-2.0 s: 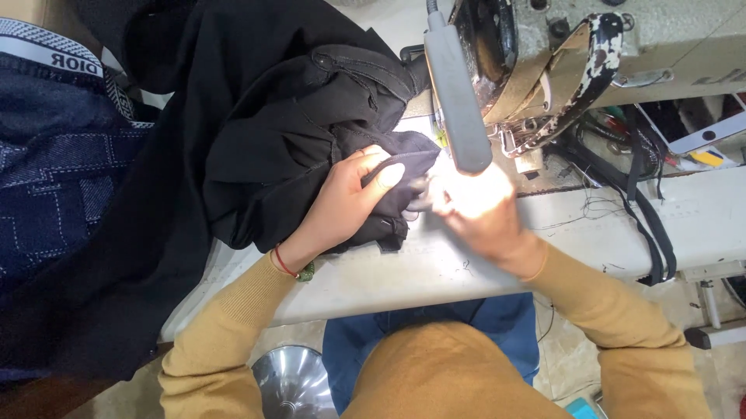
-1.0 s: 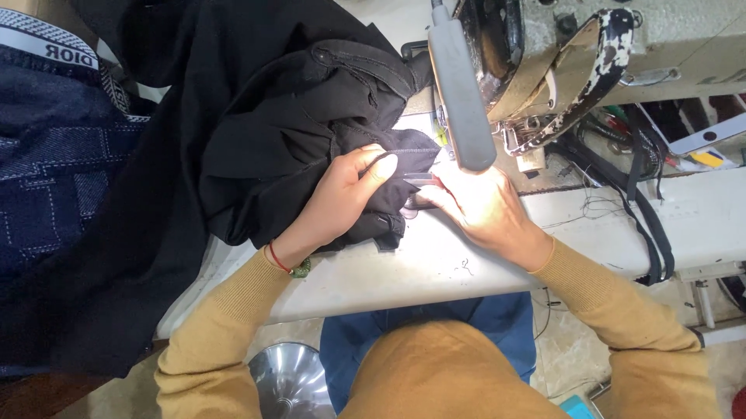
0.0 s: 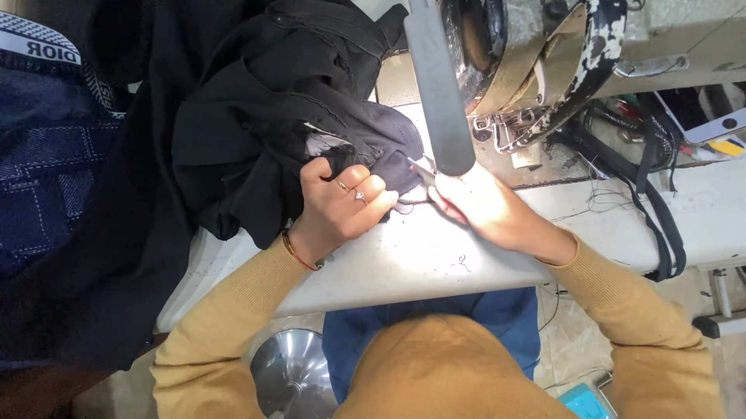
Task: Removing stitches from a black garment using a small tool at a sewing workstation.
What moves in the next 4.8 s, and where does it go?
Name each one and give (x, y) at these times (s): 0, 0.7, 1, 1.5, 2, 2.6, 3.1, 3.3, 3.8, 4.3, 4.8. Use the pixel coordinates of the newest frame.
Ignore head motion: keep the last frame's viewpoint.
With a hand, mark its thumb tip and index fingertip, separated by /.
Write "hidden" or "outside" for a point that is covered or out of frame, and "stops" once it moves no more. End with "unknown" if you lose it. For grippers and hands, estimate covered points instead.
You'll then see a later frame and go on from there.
small metal thread snips: (429, 179) (433, 188) (435, 190) (460, 201) (445, 201) (448, 200) (443, 195) (451, 195) (465, 177) (435, 193) (451, 181)
left hand: (398, 190)/(384, 203) (392, 203)/(386, 212) (393, 206)/(386, 213) (395, 207)/(390, 214) (394, 207)/(389, 217) (401, 208)/(393, 214) (401, 208)/(395, 215) (401, 206)/(394, 215) (401, 210)/(397, 213) (395, 207)/(393, 215) (393, 203)/(389, 218)
right hand: (428, 179)/(437, 191) (427, 185)/(450, 216) (437, 180)/(440, 198) (445, 180)/(432, 187) (435, 191)/(446, 209) (438, 186)/(439, 203) (441, 182)/(446, 205) (439, 174)/(437, 196) (437, 175)/(431, 184) (412, 189)/(414, 182) (420, 186)/(429, 176)

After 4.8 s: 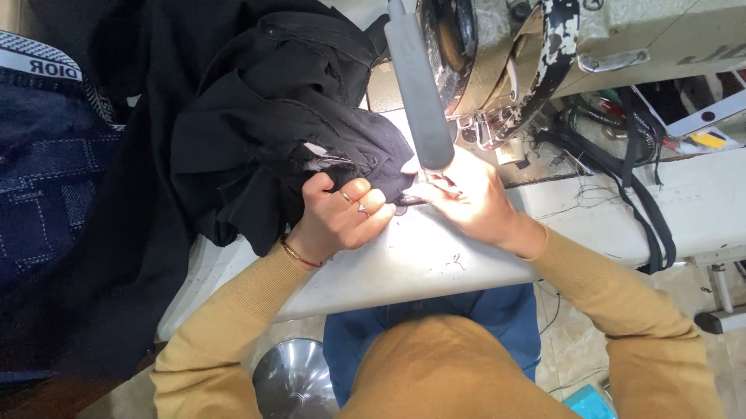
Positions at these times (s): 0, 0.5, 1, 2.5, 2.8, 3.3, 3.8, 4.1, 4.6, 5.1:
small metal thread snips: (438, 182) (433, 185) (437, 184) (436, 175) (438, 178) (441, 178) (429, 191) (426, 189) stops
left hand: (381, 204)/(379, 219) (379, 206)/(380, 218) (383, 200)/(378, 216) (385, 206)/(378, 221) (386, 207)/(381, 220) (382, 210)/(382, 224) (397, 186)/(398, 188) (393, 192)/(376, 196) (374, 162)/(372, 190) (372, 167)/(367, 195)
right hand: (408, 187)/(417, 177) (407, 189)/(404, 189) (422, 212)/(436, 187) (403, 185)/(416, 185) (410, 192)/(429, 193) (412, 187)/(438, 196) (402, 212)/(416, 191) (439, 170)/(417, 142) (413, 188)/(433, 235) (418, 192)/(438, 230)

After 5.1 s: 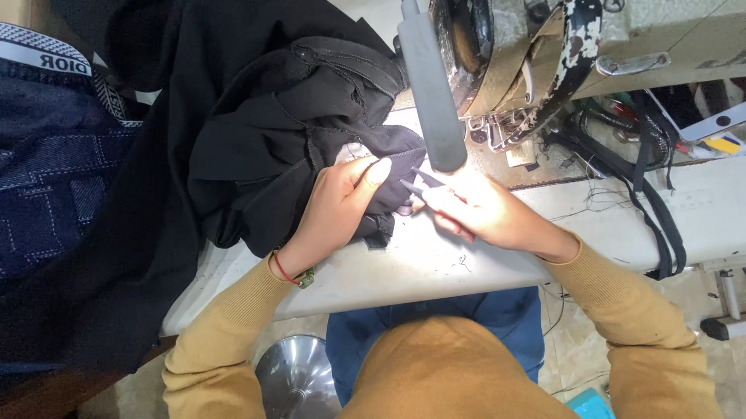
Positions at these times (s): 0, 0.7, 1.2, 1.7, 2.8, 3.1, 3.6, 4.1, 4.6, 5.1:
small metal thread snips: (429, 187) (423, 185) (431, 189) (428, 187) (423, 176) (422, 181) (420, 190) (437, 174) (422, 195) (428, 172)
left hand: (380, 165)/(374, 193) (372, 156)/(374, 187) (368, 158)/(377, 181) (377, 155)/(388, 170) (378, 154)/(390, 155) (379, 159)/(390, 160) (381, 163)/(389, 174) (379, 161)/(385, 173) (396, 171)/(395, 171) (385, 166)/(390, 163)
right hand: (426, 191)/(446, 230) (414, 175)/(426, 218) (431, 167)/(436, 180) (419, 188)/(434, 218) (432, 171)/(429, 191) (426, 184)/(435, 177) (411, 182)/(413, 177) (403, 180)/(416, 163) (415, 187)/(413, 191) (422, 174)/(413, 173)

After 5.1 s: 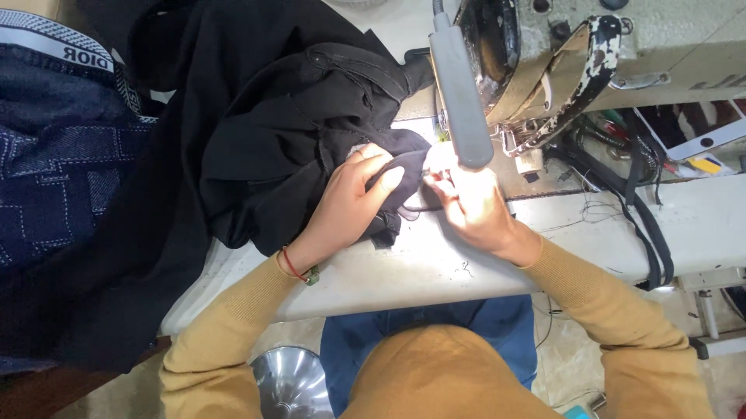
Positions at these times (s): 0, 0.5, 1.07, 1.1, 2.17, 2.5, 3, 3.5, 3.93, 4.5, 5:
small metal thread snips: (441, 176) (448, 165) (424, 189) (423, 189) (427, 185) (443, 186) (416, 191) (443, 177) (430, 195) (445, 174) (458, 181)
left hand: (402, 168)/(405, 166) (391, 163)/(395, 163) (401, 177)/(396, 160) (401, 178)/(396, 160) (395, 181)/(391, 175) (398, 183)/(394, 177) (396, 185)/(389, 186) (397, 185)/(394, 181) (395, 189)/(395, 179) (403, 197)/(398, 167) (407, 182)/(403, 189)
right hand: (434, 178)/(425, 176) (433, 165)/(428, 162) (423, 197)/(402, 162) (423, 197)/(402, 162) (428, 187)/(404, 160) (409, 182)/(412, 171) (406, 190)/(412, 186) (407, 188)/(423, 176) (417, 192)/(417, 191) (428, 171)/(424, 166) (435, 183)/(439, 180)

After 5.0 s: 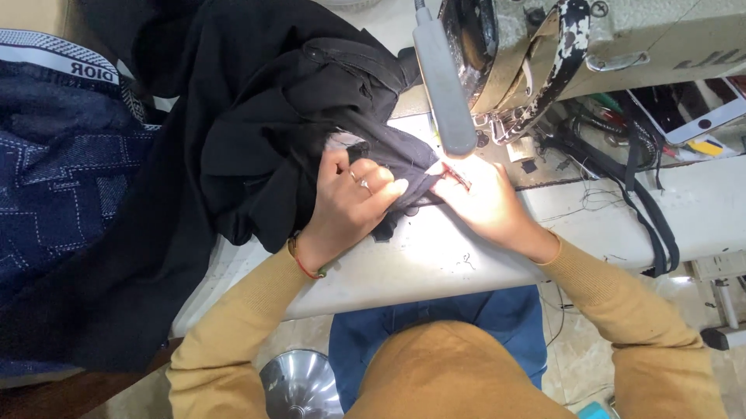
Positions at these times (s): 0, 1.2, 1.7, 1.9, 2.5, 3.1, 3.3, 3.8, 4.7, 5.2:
small metal thread snips: (455, 176) (416, 173) (443, 169) (448, 173) (427, 185) (426, 183) (435, 175) (425, 186) (428, 188) (433, 185)
left hand: (404, 178)/(400, 185) (382, 156)/(374, 184) (396, 170)/(385, 180) (399, 182)/(397, 172) (404, 186)/(385, 200) (407, 186)/(383, 202) (406, 186)/(383, 203) (407, 189)/(383, 203) (411, 199)/(386, 207) (409, 211)/(385, 214)
right hand: (432, 178)/(436, 175) (410, 186)/(429, 178) (419, 183)/(436, 177) (434, 184)/(438, 177) (443, 185)/(420, 179) (428, 178)/(441, 213) (438, 173)/(429, 176) (429, 190)/(408, 177) (404, 187)/(404, 176) (420, 189)/(427, 186)

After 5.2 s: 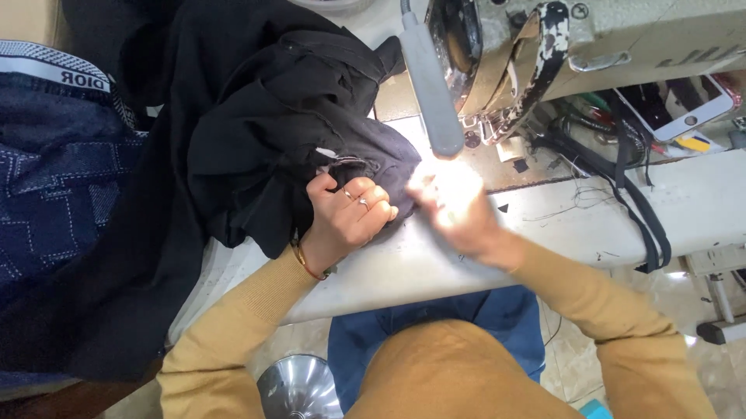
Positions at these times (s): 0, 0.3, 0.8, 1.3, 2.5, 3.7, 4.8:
small metal thread snips: (427, 190) (423, 193) (431, 186) (424, 188) (436, 186) (443, 183) (422, 200)
left hand: (403, 217)/(380, 220) (398, 212)/(378, 218) (387, 202)/(381, 218) (387, 205)/(383, 222) (379, 201)/(383, 219) (388, 177)/(388, 194) (381, 172)/(386, 190)
right hand: (414, 195)/(421, 191) (413, 210)/(427, 184) (415, 202)/(423, 183) (419, 198)/(431, 181) (417, 198)/(425, 192) (433, 188)/(427, 203) (423, 208)/(407, 175)

